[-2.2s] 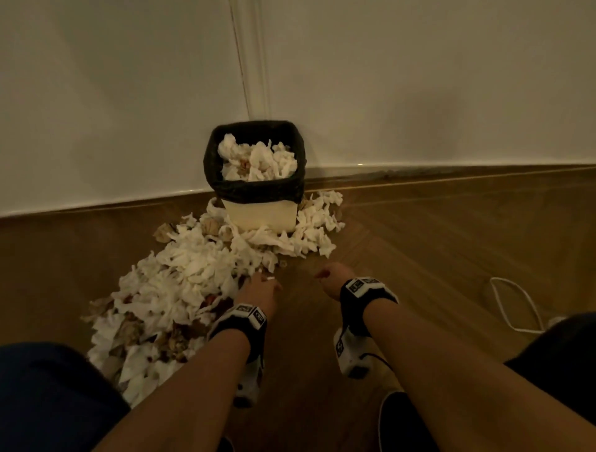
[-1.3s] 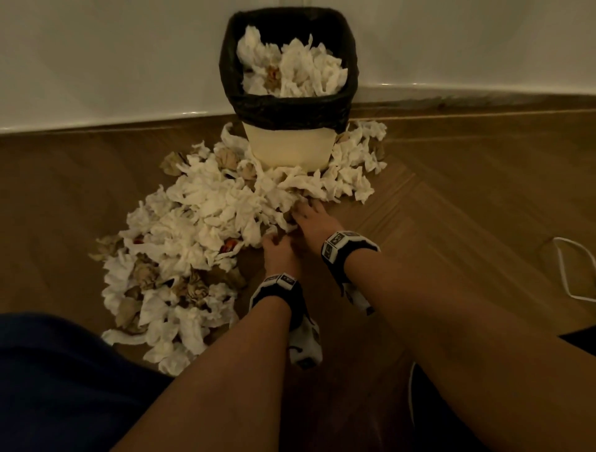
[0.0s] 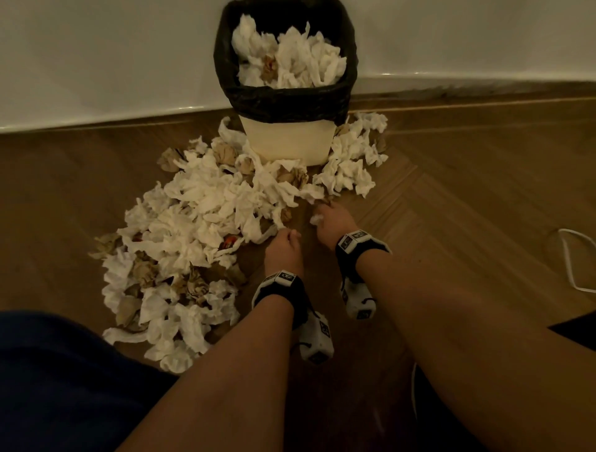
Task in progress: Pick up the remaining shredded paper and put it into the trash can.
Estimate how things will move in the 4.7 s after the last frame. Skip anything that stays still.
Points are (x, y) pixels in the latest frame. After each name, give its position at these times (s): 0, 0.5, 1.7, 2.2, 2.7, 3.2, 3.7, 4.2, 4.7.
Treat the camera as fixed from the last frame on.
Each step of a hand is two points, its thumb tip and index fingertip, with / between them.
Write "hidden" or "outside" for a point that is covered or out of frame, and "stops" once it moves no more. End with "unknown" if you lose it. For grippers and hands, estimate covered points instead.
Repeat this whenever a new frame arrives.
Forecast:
white paper scraps: (282, 229) (289, 222) (251, 39) (274, 63) hidden hidden hidden hidden hidden
crumpled white tissue: (317, 219) hidden (357, 40) (324, 57) hidden hidden hidden hidden hidden
white tissue bunch: hidden (309, 212) (309, 212) (309, 212) (309, 212) (309, 212) (303, 214) (294, 231) (301, 227)
left hand: (292, 230)/(294, 238) (297, 245)/(295, 224) (266, 48)/(253, 37) (281, 71)/(271, 93) (301, 53)/(293, 26) (303, 227)/(313, 207) (301, 240)/(303, 216) (289, 245)/(284, 232) (291, 227)/(292, 233)
right hand: (320, 220)/(315, 210) (345, 220)/(343, 225) (350, 37)/(356, 63) (321, 81)/(318, 80) (384, 39)/(373, 36) (362, 161)/(355, 158) (338, 202)/(330, 196) (333, 206)/(326, 203) (326, 219)/(319, 212)

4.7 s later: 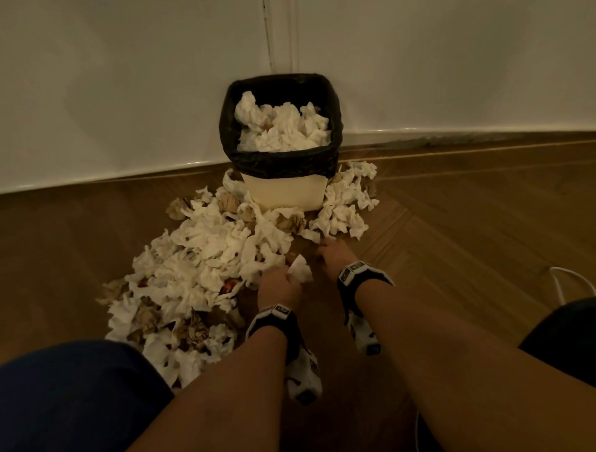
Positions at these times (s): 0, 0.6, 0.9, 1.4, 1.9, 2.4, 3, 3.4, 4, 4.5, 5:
white tissue bunch: (299, 269) (276, 260) (268, 269) (270, 266) (267, 233) (262, 173) (253, 94) (264, 109) (280, 125) hidden hidden
red crumpled wrapper: hidden (293, 259) (292, 260) (310, 263) (318, 238) (331, 198) (377, 96) (321, 116) hidden hidden (298, 138)
left hand: (288, 270)/(290, 275) (276, 265)/(263, 251) (259, 281)/(255, 259) (269, 272)/(257, 266) (253, 235)/(256, 247) (246, 159)/(272, 162) (255, 93)/(259, 80) (269, 118)/(264, 104) (281, 147)/(281, 149) (283, 146)/(276, 154) (289, 101)/(297, 99)
right hand: (322, 261)/(316, 254) (308, 260)/(315, 253) (288, 270)/(289, 250) (310, 264)/(315, 258) (304, 228)/(304, 242) (335, 183)/(310, 181) (385, 88)/(372, 77) (320, 109)/(318, 106) (300, 144)/(292, 137) (295, 137)/(298, 129) (354, 82)/(343, 94)

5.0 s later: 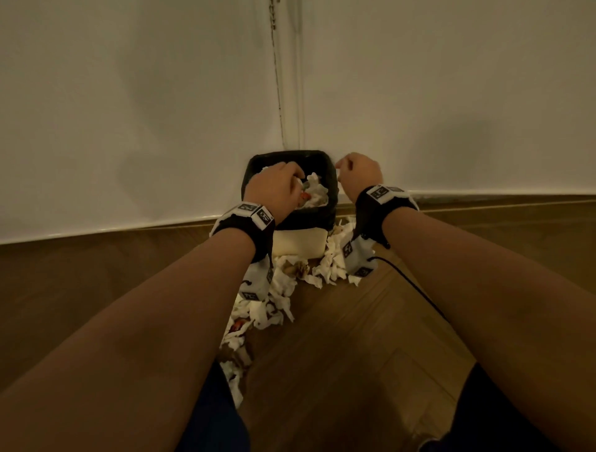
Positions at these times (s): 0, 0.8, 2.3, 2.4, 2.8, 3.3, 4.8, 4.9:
small white tissue wad: hidden (330, 264) hidden (303, 291) (308, 298) (299, 281) (281, 181) (281, 175)
large white tissue piece: hidden (353, 272) (342, 274) (347, 278) (358, 296) (357, 289) (330, 167) (327, 165)
left hand: (295, 174)/(301, 172) (328, 279)/(337, 266) unknown
right hand: (345, 159)/(337, 167) (358, 272)/(354, 263) (347, 282)/(343, 271) (353, 285)/(347, 267) (357, 293)/(355, 289) (359, 286)/(351, 285) (330, 171)/(335, 161) (322, 169)/(327, 162)

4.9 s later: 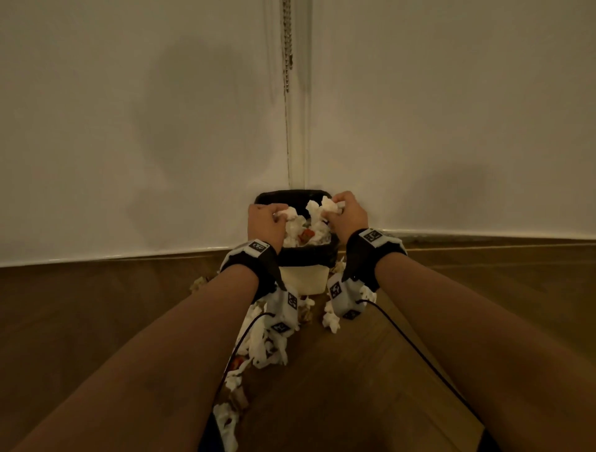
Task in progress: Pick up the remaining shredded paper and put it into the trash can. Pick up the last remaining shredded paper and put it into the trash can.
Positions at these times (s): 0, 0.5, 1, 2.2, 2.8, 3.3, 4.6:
large white tissue piece: (331, 206) (314, 199) (335, 212) stops
shredded white paper bunch: hidden hidden hidden (339, 313) (317, 298) (316, 304) (320, 237)
shredded white paper bunch: hidden hidden (346, 290) (365, 286) (364, 292) (335, 289) (388, 237)
left hand: (282, 212)/(286, 204) (293, 226)/(292, 218) (346, 240)/(352, 235) (329, 312)/(326, 304) (314, 298)/(313, 297) (323, 305)/(322, 300) (328, 228)/(323, 245)
right hand: (326, 210)/(331, 203) (317, 225)/(307, 203) (381, 237)/(376, 219) (364, 300)/(363, 295) (365, 302)/(362, 291) (334, 302)/(333, 293) (366, 239)/(361, 224)

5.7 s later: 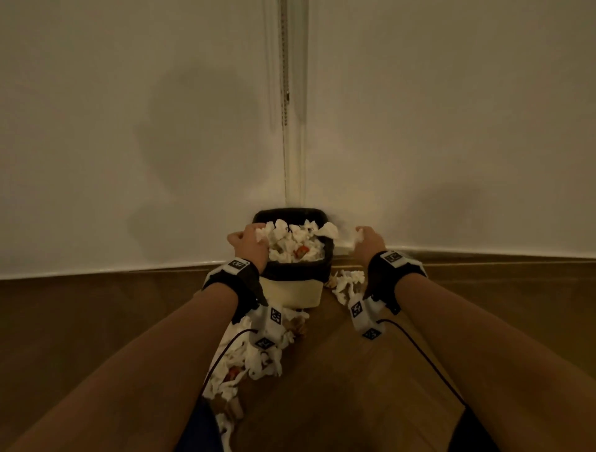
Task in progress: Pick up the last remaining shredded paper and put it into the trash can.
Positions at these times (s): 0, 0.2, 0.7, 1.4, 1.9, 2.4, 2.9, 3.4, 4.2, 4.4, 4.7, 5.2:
large white tissue piece: (328, 230) (328, 230) (311, 225) (312, 230) stops
shredded white paper bunch: (264, 234) (272, 231) (285, 238) hidden hidden hidden hidden hidden hidden hidden hidden hidden
shredded white paper bunch: (357, 237) (347, 229) (304, 239) (309, 248) hidden hidden hidden hidden hidden hidden hidden hidden
white paper shred: hidden hidden hidden hidden hidden (353, 280) (353, 280) (342, 314) (327, 322) (330, 319) (335, 302) (295, 245)
crumpled brown paper: hidden hidden hidden hidden hidden (374, 292) (374, 292) (370, 299) (358, 312) hidden hidden hidden
left hand: (260, 237)/(260, 227) (280, 237)/(265, 224) (289, 249)/(289, 247) (294, 240)/(294, 240) (360, 278)/(364, 279) (363, 306)/(367, 293) (361, 307)/(364, 294) (334, 315)/(337, 306) (318, 335)/(328, 315) (318, 326)/(326, 313) (332, 294)/(328, 297) (282, 246)/(294, 227)
right hand: (358, 242)/(357, 230) (340, 233)/(350, 224) (304, 239)/(304, 234) (308, 225)/(310, 234) (393, 257)/(387, 257) (385, 297)/(383, 281) (378, 290)/(378, 282) (375, 294)/(378, 289) (357, 317)/(359, 317) (358, 307)/(359, 303) (365, 292)/(363, 291) (361, 239)/(354, 237)

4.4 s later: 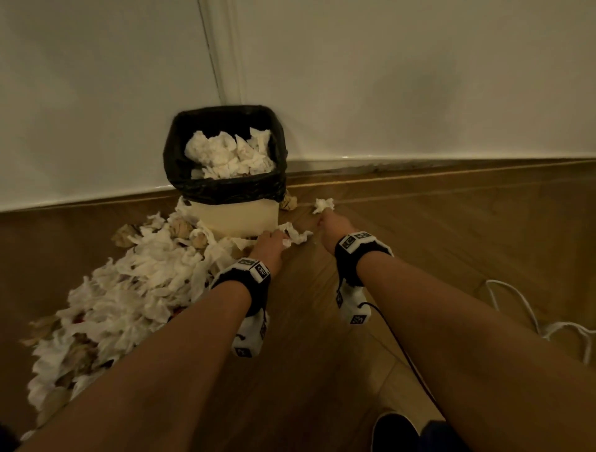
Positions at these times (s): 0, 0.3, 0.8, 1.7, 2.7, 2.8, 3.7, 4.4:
white paper shred: (286, 242) (288, 220) (216, 135) (202, 162) hidden hidden hidden hidden
small white paper wad: (323, 205) (323, 205) (323, 205) (323, 205) (323, 205) (323, 205) (323, 205) (316, 221)
left hand: (275, 252)/(284, 236) (287, 212)/(284, 216) (205, 146)/(223, 117) (205, 171)/(204, 179) (300, 231)/(306, 225) (294, 249)/(301, 242) (315, 236)/(304, 231) (298, 248)/(307, 236)
right hand: (322, 226)/(323, 222) (329, 206)/(326, 206) (321, 127)/(312, 128) (255, 176)/(253, 178) (353, 194)/(358, 170) (348, 209)/(353, 182) (338, 207)/(339, 199) (320, 224)/(318, 219)

